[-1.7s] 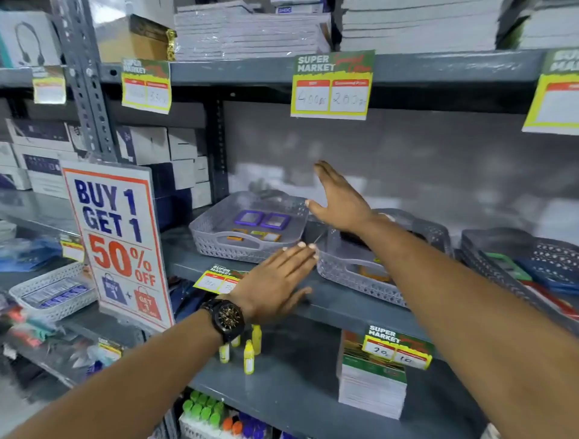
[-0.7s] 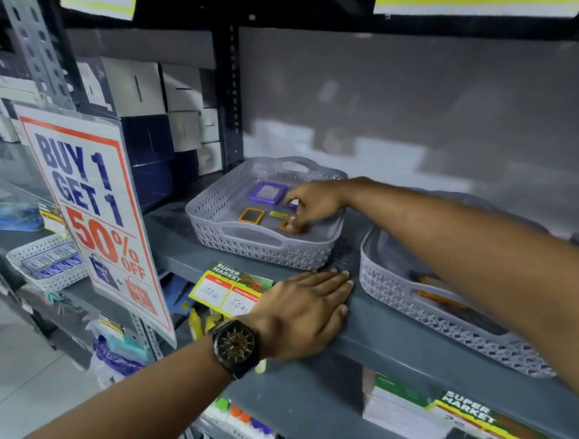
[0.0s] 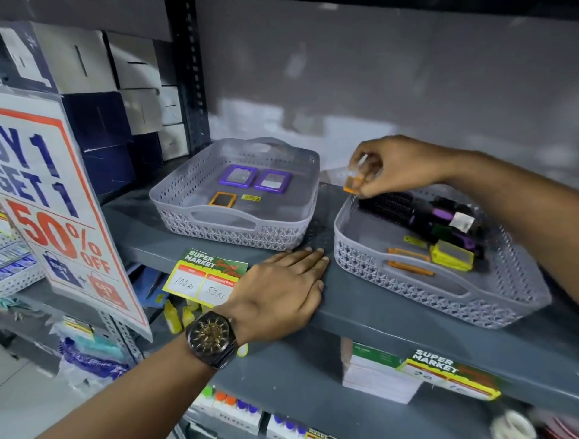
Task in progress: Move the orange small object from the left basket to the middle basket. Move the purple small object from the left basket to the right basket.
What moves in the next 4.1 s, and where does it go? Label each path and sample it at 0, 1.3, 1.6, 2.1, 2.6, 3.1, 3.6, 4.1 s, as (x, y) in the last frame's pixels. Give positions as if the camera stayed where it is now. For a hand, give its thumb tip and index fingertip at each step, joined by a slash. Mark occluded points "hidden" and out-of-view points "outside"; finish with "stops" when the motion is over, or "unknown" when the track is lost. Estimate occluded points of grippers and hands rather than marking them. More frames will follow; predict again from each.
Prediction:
small orange-framed mirror: (354, 184) (369, 235) (369, 235) (369, 235) (369, 235) (369, 235) hidden hidden
small orange-framed mirror: (223, 200) (223, 200) (217, 200) (242, 174) (363, 204) (371, 230) stops
left hand: (322, 280)/(327, 253) (319, 278)/(325, 255) (318, 279)/(324, 255) (317, 281)/(323, 257) (319, 280)/(327, 256) (320, 280)/(327, 257) (318, 282)/(325, 260) (318, 288)/(328, 265)
right hand: (354, 192)/(352, 175) (231, 195)/(230, 181) (216, 208)/(214, 189) (248, 186)/(243, 166) (371, 216)/(363, 197) (371, 233)/(369, 215) (292, 170)/(295, 160) (263, 191)/(265, 164)

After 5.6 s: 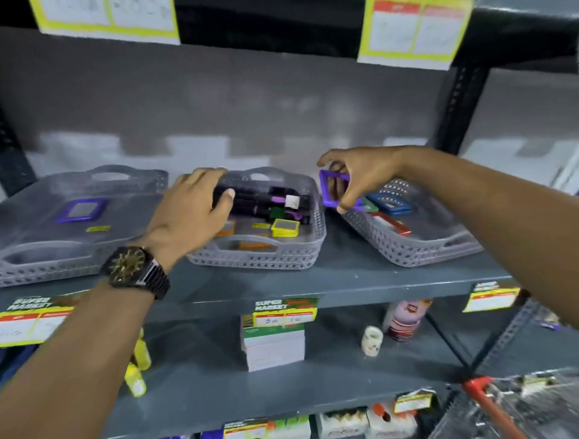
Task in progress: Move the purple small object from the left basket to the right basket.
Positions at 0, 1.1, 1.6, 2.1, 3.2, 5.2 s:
purple-framed mirror: (338, 191) (443, 232) hidden hidden hidden (430, 226)
purple-framed mirror: (81, 210) (81, 210) (81, 210) (81, 210) (78, 214) (453, 234)
left hand: (228, 193)/(222, 173) (374, 233)/(361, 204) (261, 239)/(246, 205) (177, 290)/(174, 263) (173, 285)/(180, 266) (382, 283)/(372, 255)
right hand: (339, 212)/(320, 166) (442, 237)/(404, 214) (308, 179)/(292, 159) (158, 188)/(145, 171) (71, 226)/(83, 205) (448, 225)/(412, 194)

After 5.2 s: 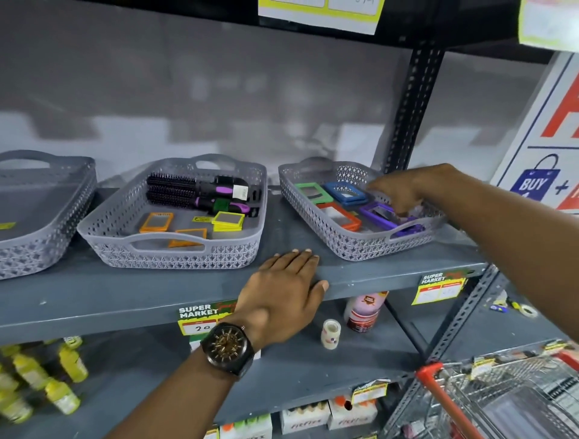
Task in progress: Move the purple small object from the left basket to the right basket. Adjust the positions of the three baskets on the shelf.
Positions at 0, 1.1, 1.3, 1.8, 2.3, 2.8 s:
gray plastic basket with hairbrushes: (181, 215) (181, 215) (181, 215) (181, 215) (189, 218) (145, 218)
left hand: (324, 280)/(317, 250) (360, 236)/(333, 200) (356, 229)/(325, 179) (96, 201)/(106, 185) (101, 240)/(126, 218) outside/(6, 181)
right hand: (399, 215)/(366, 183) (420, 202)/(421, 195) (393, 181)/(393, 174) (248, 212)/(275, 193) (267, 225)/(262, 201) (184, 204)/(201, 163)

